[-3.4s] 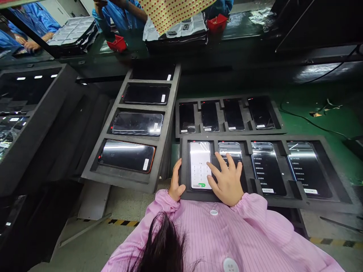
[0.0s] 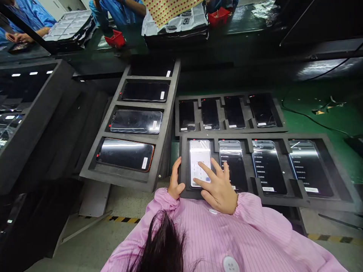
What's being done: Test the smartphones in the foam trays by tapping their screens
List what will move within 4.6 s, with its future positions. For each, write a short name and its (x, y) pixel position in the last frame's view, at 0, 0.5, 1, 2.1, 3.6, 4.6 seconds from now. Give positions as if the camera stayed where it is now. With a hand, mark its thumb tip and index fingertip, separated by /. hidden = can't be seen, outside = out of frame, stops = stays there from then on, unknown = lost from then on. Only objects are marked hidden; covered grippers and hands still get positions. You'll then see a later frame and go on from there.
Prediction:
right hand: (202, 189)/(195, 182) (211, 182)/(207, 185) (212, 183)/(205, 180) (207, 186)/(207, 189) (249, 165)/(244, 165) (232, 167)/(228, 160)

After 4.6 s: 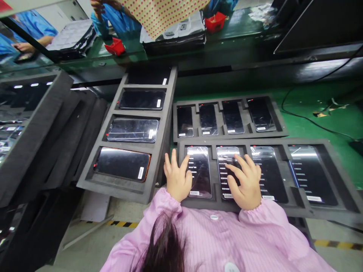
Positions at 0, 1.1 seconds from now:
right hand: (230, 175)/(226, 168) (239, 170)/(232, 162)

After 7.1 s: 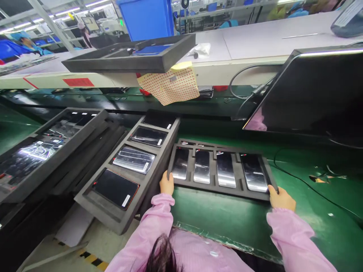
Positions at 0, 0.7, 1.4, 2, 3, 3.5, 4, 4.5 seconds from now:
black foam tray with four phones: (217, 168) (223, 222) (222, 218) stops
left hand: (172, 175)/(171, 172) (186, 212)/(177, 199) (189, 207)/(181, 196) (188, 199)/(183, 187) (216, 208)/(207, 187) (209, 199)/(200, 181) (192, 156)/(181, 149) (192, 153)/(184, 146)

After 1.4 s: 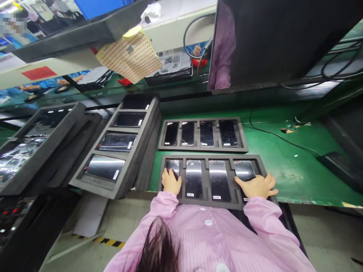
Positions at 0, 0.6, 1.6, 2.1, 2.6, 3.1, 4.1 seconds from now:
left hand: (179, 176)/(171, 169) (178, 171)/(172, 162) (201, 172)/(193, 158) (194, 165)/(185, 153) (177, 134)/(166, 130) (177, 132)/(168, 127) (193, 132)/(185, 126)
right hand: (236, 176)/(253, 175) (208, 179)/(226, 178) (242, 184)/(266, 182) (243, 174)/(266, 170) (222, 136)/(235, 135) (220, 132)/(234, 131) (198, 130)/(211, 131)

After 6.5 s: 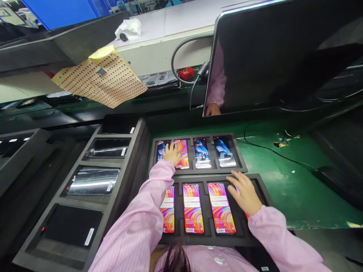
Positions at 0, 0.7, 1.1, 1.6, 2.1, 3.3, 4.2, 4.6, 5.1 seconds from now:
left hand: (178, 154)/(179, 146) (159, 228)/(167, 219) (159, 195)/(162, 182) (188, 233)/(199, 222) (170, 193)/(168, 179) (174, 176)/(176, 167) (158, 172)/(156, 164) (157, 174)/(156, 166) (175, 173)/(177, 163)
right hand: (229, 186)/(226, 179) (246, 201)/(240, 192) (261, 224)/(257, 221) (263, 205)/(262, 193) (256, 207)/(251, 197) (205, 172)/(201, 170) (231, 176)/(231, 175) (226, 168)/(221, 162) (245, 179)/(241, 171)

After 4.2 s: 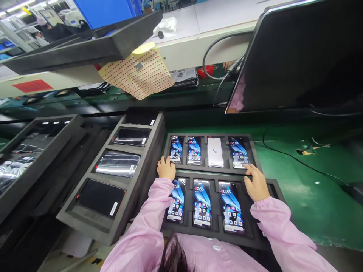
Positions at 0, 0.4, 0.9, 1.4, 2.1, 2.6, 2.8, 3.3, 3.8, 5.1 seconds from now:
left hand: (172, 164)/(171, 157) (171, 166)/(170, 158) (188, 167)/(191, 158) (166, 187)/(164, 178) (173, 220)/(170, 207) (191, 230)/(196, 220) (193, 230)/(198, 219) (175, 226)/(178, 215) (169, 224)/(170, 212) (181, 164)/(181, 157)
right hand: (247, 178)/(247, 177) (241, 169)/(236, 163) (262, 182)/(258, 174) (283, 235)/(276, 223) (273, 238)/(264, 229) (235, 234)/(228, 224) (243, 235)/(235, 227) (242, 235)/(234, 230) (243, 230)/(235, 223) (201, 165)/(199, 160)

